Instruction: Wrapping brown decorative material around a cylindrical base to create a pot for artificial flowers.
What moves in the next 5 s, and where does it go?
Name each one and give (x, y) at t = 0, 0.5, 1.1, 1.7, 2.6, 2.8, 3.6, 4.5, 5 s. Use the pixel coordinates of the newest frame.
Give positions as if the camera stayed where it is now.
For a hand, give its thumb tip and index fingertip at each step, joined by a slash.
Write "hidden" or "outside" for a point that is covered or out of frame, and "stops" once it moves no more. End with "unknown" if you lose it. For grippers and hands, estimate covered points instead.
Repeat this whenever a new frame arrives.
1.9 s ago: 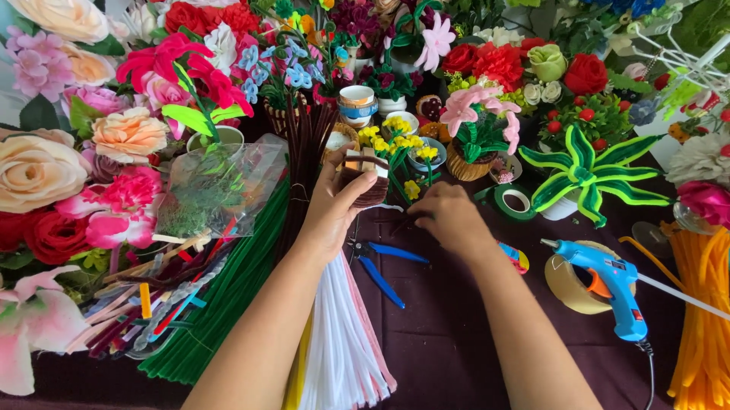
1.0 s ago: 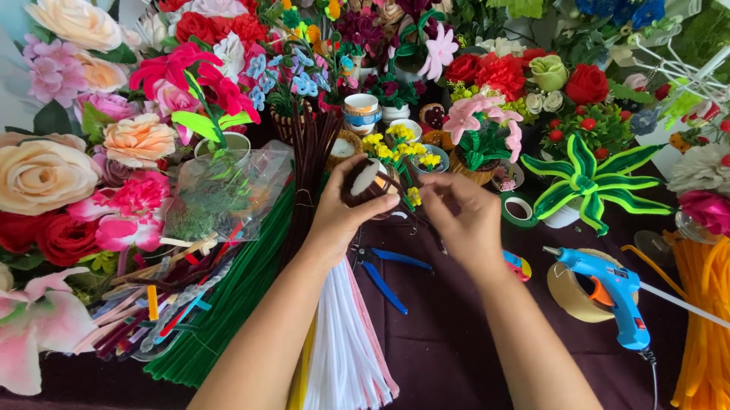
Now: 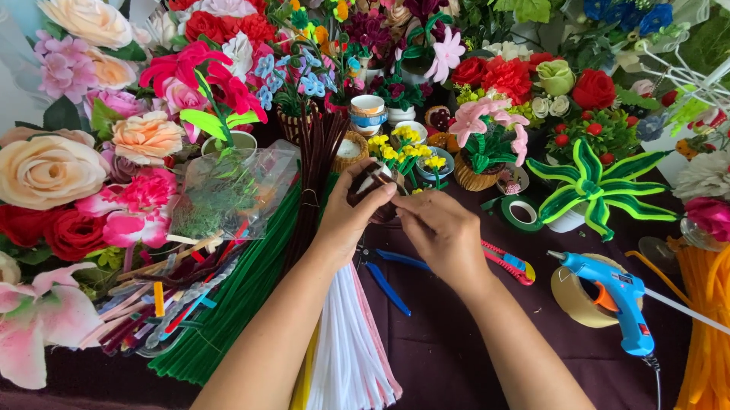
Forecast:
short brown pipe cleaner piece: (388, 189) (388, 189) (392, 189) (399, 188) (391, 189) (393, 191) hidden (413, 191) (404, 200)
left hand: (396, 190)/(376, 164) (393, 185)/(374, 162) (390, 184)/(375, 165) (384, 171)/(372, 161) (397, 185)/(375, 163) (397, 186)/(375, 166) (376, 170)/(356, 154) (405, 201)/(381, 171) (408, 202)/(383, 171)
right hand: (401, 207)/(389, 196) (402, 205)/(396, 194) (404, 200)/(401, 206) (419, 198)/(410, 192) (405, 204)/(398, 197) (407, 203)/(398, 198) (467, 197)/(454, 189) (418, 200)/(419, 195) (407, 204)/(403, 199)

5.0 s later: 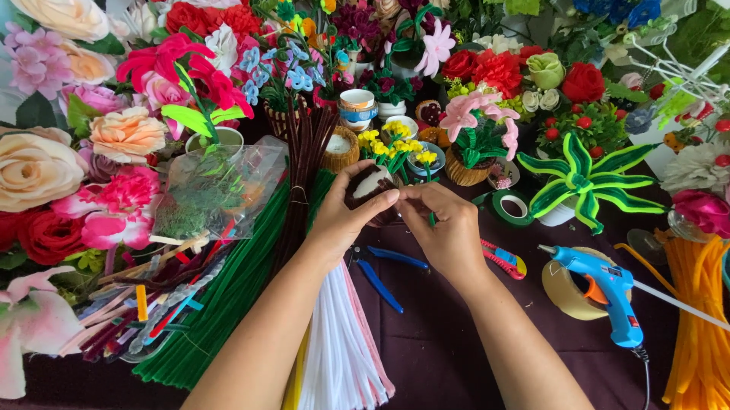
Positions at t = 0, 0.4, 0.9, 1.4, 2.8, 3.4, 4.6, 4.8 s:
small pot wrapped in brown pipe cleaners: (372, 192) (370, 192) (368, 191) (368, 193) (372, 217) (374, 208) (382, 208) (381, 208)
left hand: (399, 198)/(373, 167) (387, 187)/(371, 164) (384, 183)/(368, 163) (391, 188)/(374, 170) (389, 185)/(383, 206) (400, 202)/(380, 184) (393, 235)/(387, 177) (386, 235)/(389, 177)
right hand: (398, 200)/(394, 195) (399, 204)/(393, 190) (395, 203)/(393, 197) (393, 206)/(390, 199) (392, 214)/(389, 207) (412, 194)/(403, 185) (393, 231)/(395, 216) (393, 231)/(393, 219)

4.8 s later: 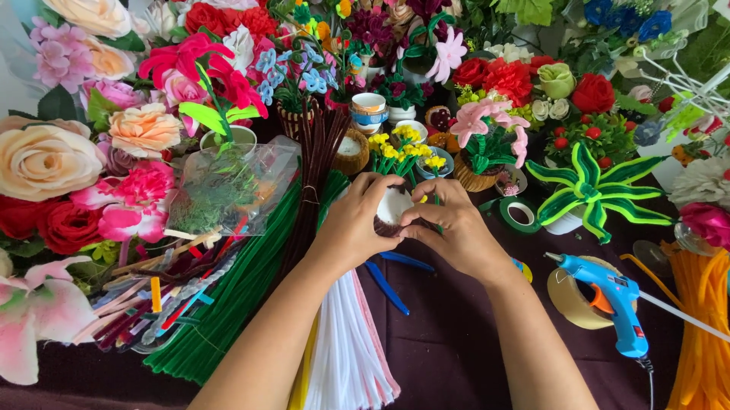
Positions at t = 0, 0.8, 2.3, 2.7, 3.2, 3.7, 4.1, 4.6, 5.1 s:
small pot wrapped in brown pipe cleaners: (392, 211) (389, 187) (346, 178) (343, 174) stops
long brown pipe cleaner: hidden hidden hidden hidden hidden (313, 342) (330, 266) (316, 331) (354, 332)
left hand: (396, 238)/(401, 180) (381, 200)/(401, 156) (370, 201)/(351, 147) (361, 194)/(347, 145) (360, 190)/(344, 144) (366, 193)/(345, 144) (366, 191)/(344, 141) (367, 195)/(344, 143) (367, 197)/(344, 140)
right hand: (403, 234)/(404, 222) (422, 197)/(407, 203) (304, 282)/(310, 293) (326, 288)/(315, 289) (336, 305)/(318, 295) (323, 334)/(315, 327) (359, 307)/(342, 298) outside/(307, 389) (447, 369)/(447, 365)

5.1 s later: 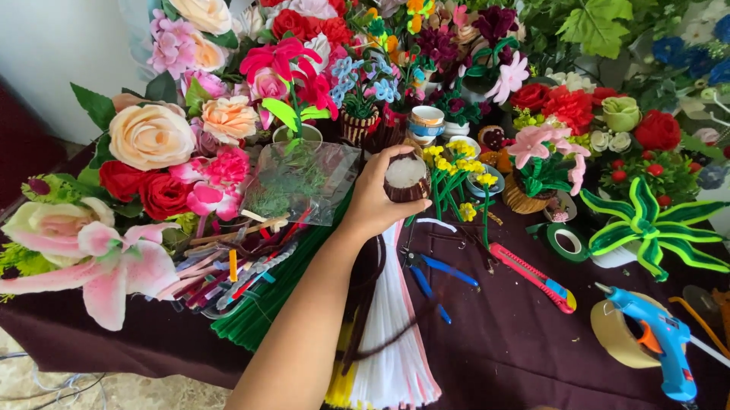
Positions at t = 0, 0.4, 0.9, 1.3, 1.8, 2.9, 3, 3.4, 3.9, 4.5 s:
small pot wrapped in brown pipe cleaners: (407, 178) (403, 169) (404, 172) (402, 171) (396, 163) (394, 157) (394, 156) (403, 160) (440, 185) (446, 186)
long brown pipe cleaner: (399, 331) (432, 291) (440, 340) (395, 359) (477, 324) (544, 231) (550, 223) (496, 150) (551, 263) (554, 257)
left hand: (426, 205)/(411, 149) (427, 193)/(407, 145) (427, 195)/(407, 148) (426, 191)/(405, 145) (429, 182)/(395, 134) (429, 173)/(392, 124) (428, 172)/(390, 121) (444, 187)/(393, 121) (443, 206)/(453, 153) (432, 202)/(463, 185)
right hand: (491, 381)/(489, 377) (603, 246)/(575, 244) outside/(728, 101) (415, 374)/(402, 344) (419, 272)/(426, 284) (441, 236)/(434, 238) (430, 215)/(417, 191) (497, 161)/(491, 151) (488, 206)/(481, 196) (473, 213)/(471, 210)

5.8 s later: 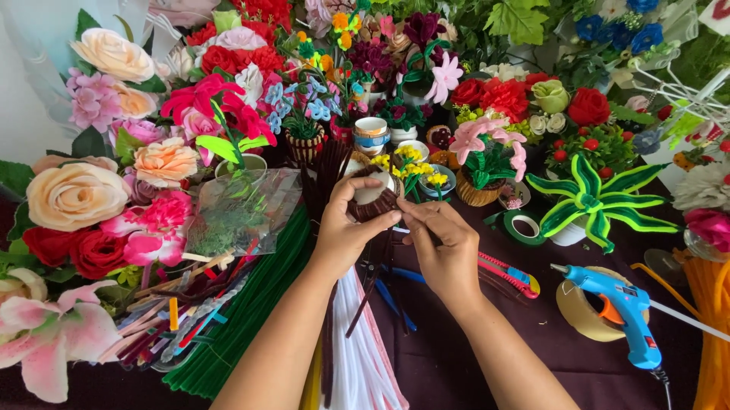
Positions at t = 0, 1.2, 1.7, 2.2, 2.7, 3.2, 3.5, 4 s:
small pot wrapped in brown pipe cleaners: (372, 196) (380, 202) (381, 206) (365, 200) (352, 195) (346, 188) (349, 190) (342, 191)
blue-handled wire cutters: (395, 288) (395, 288) (395, 288) (395, 288) (395, 288) (395, 288) (395, 288) (393, 267)
long brown pipe cleaner: (485, 280) (480, 287) (404, 219) (405, 211) (412, 195) (472, 184) (445, 181) (441, 162)
long brown pipe cleaner: (364, 302) (364, 302) (364, 302) (364, 302) (365, 302) (428, 226) (498, 273) (498, 273)
left hand: (402, 215)/(380, 187) (390, 203)/(376, 187) (368, 195)/(379, 189) (380, 194)/(375, 189) (365, 181)/(356, 184) (348, 172)/(353, 168) (357, 176)/(355, 174) (346, 172)/(337, 172)
right hand: (407, 215)/(399, 203) (398, 220)/(397, 217) (394, 224)/(403, 212) (409, 210)/(420, 221) (372, 257)/(398, 228) (439, 227)/(439, 223) (380, 322)/(397, 265) (390, 284)/(406, 261)

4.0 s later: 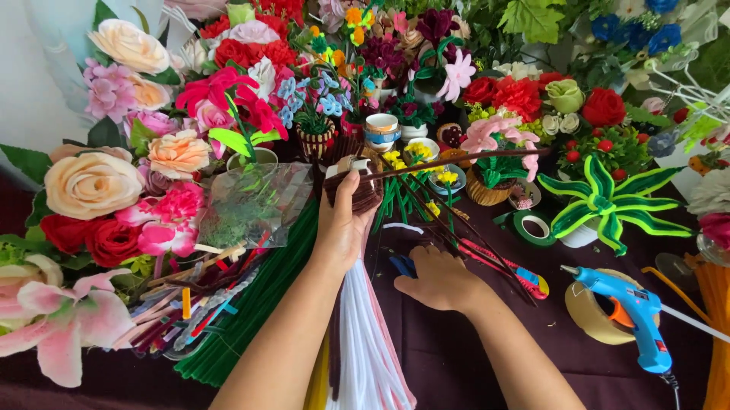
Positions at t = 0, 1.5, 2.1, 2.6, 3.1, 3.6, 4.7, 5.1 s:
small pot wrapped in brown pipe cleaners: (354, 187) (381, 195) (379, 192) (381, 193) (384, 196) (383, 200) (371, 196) (373, 198)
blue-handled wire cutters: (403, 264) (451, 227) (461, 229) (456, 226) (452, 225) (447, 229) (431, 233) (434, 234)
long brown pipe cleaner: (454, 159) (496, 176) (506, 170) (498, 169) (498, 173) (497, 169) (483, 163) (466, 185)
left hand: (358, 167)/(349, 167) (385, 193)/(369, 168) (371, 182)/(370, 166) (371, 180)/(370, 165) (359, 193)/(377, 174) (377, 191)/(380, 169) (382, 194)/(366, 170) (386, 197)/(370, 170)
right hand: (398, 281)/(414, 258) (437, 233)/(424, 186) (428, 234)/(421, 179) (429, 234)/(423, 184) (424, 230)/(420, 175) (420, 235)/(418, 182) (395, 226)/(393, 253) (395, 223)/(391, 254)

